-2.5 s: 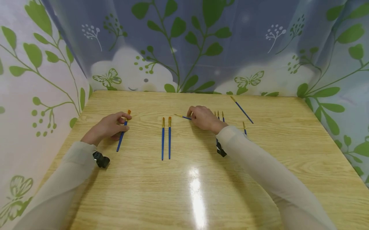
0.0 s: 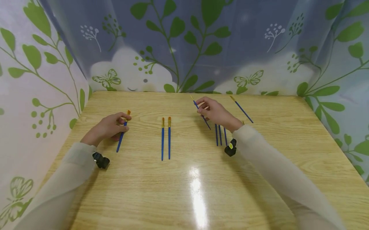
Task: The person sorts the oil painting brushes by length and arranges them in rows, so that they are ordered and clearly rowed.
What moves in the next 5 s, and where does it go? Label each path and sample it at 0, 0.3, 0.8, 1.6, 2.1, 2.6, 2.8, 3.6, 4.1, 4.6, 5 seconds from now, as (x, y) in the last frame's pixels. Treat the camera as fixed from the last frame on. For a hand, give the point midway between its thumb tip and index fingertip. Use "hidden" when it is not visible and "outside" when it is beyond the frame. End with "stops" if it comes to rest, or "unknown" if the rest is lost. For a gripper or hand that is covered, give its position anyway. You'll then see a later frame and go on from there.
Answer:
thin blue paintbrush with fine tip: (201, 113) (205, 110) (219, 113) (230, 123) (230, 127) stops
right hand: (196, 107) (201, 106) (214, 107) (224, 114) (225, 119) (223, 121) (224, 121) (224, 120) (227, 117) (230, 112) (234, 109)

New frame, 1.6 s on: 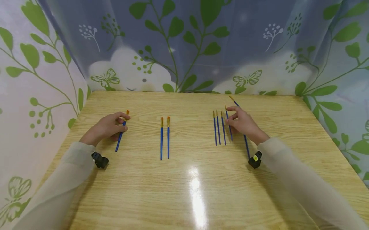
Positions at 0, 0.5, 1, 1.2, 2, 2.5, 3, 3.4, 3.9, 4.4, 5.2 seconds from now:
right hand: (223, 114) (224, 118) (222, 120) (222, 121) (223, 120) (226, 116) (229, 112) (233, 109) (234, 105) (236, 103) (235, 102)

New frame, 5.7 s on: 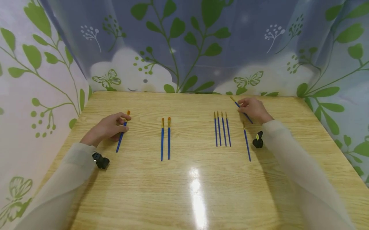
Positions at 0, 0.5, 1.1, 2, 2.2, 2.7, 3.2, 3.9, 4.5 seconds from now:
medium blue paintbrush with small tip: (242, 110) (241, 110) (241, 109) (240, 111) (240, 110) (241, 109) (243, 110) (253, 115) (254, 122)
right hand: (236, 106) (235, 107) (236, 108) (234, 109) (234, 109) (234, 108) (236, 108) (245, 109) (246, 113)

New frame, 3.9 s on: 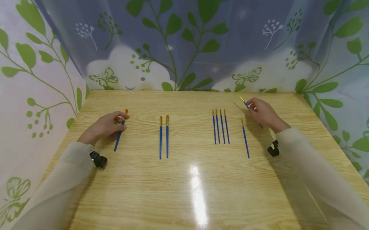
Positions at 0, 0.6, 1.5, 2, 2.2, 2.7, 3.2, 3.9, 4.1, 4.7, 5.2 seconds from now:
medium blue paintbrush with small tip: (251, 112) (253, 119) (255, 130) (254, 137) (253, 138) stops
right hand: (244, 107) (244, 110) (247, 123) (245, 130) (245, 132) stops

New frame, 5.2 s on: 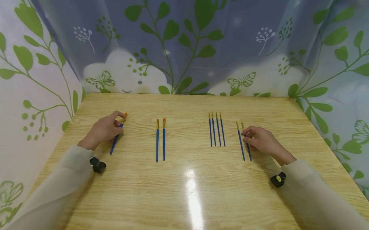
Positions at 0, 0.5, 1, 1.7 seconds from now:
long blue paintbrush with wide orange bristles: (118, 134) (128, 138) (141, 141) (149, 140)
left hand: (128, 123) (138, 130) (150, 133) (156, 133)

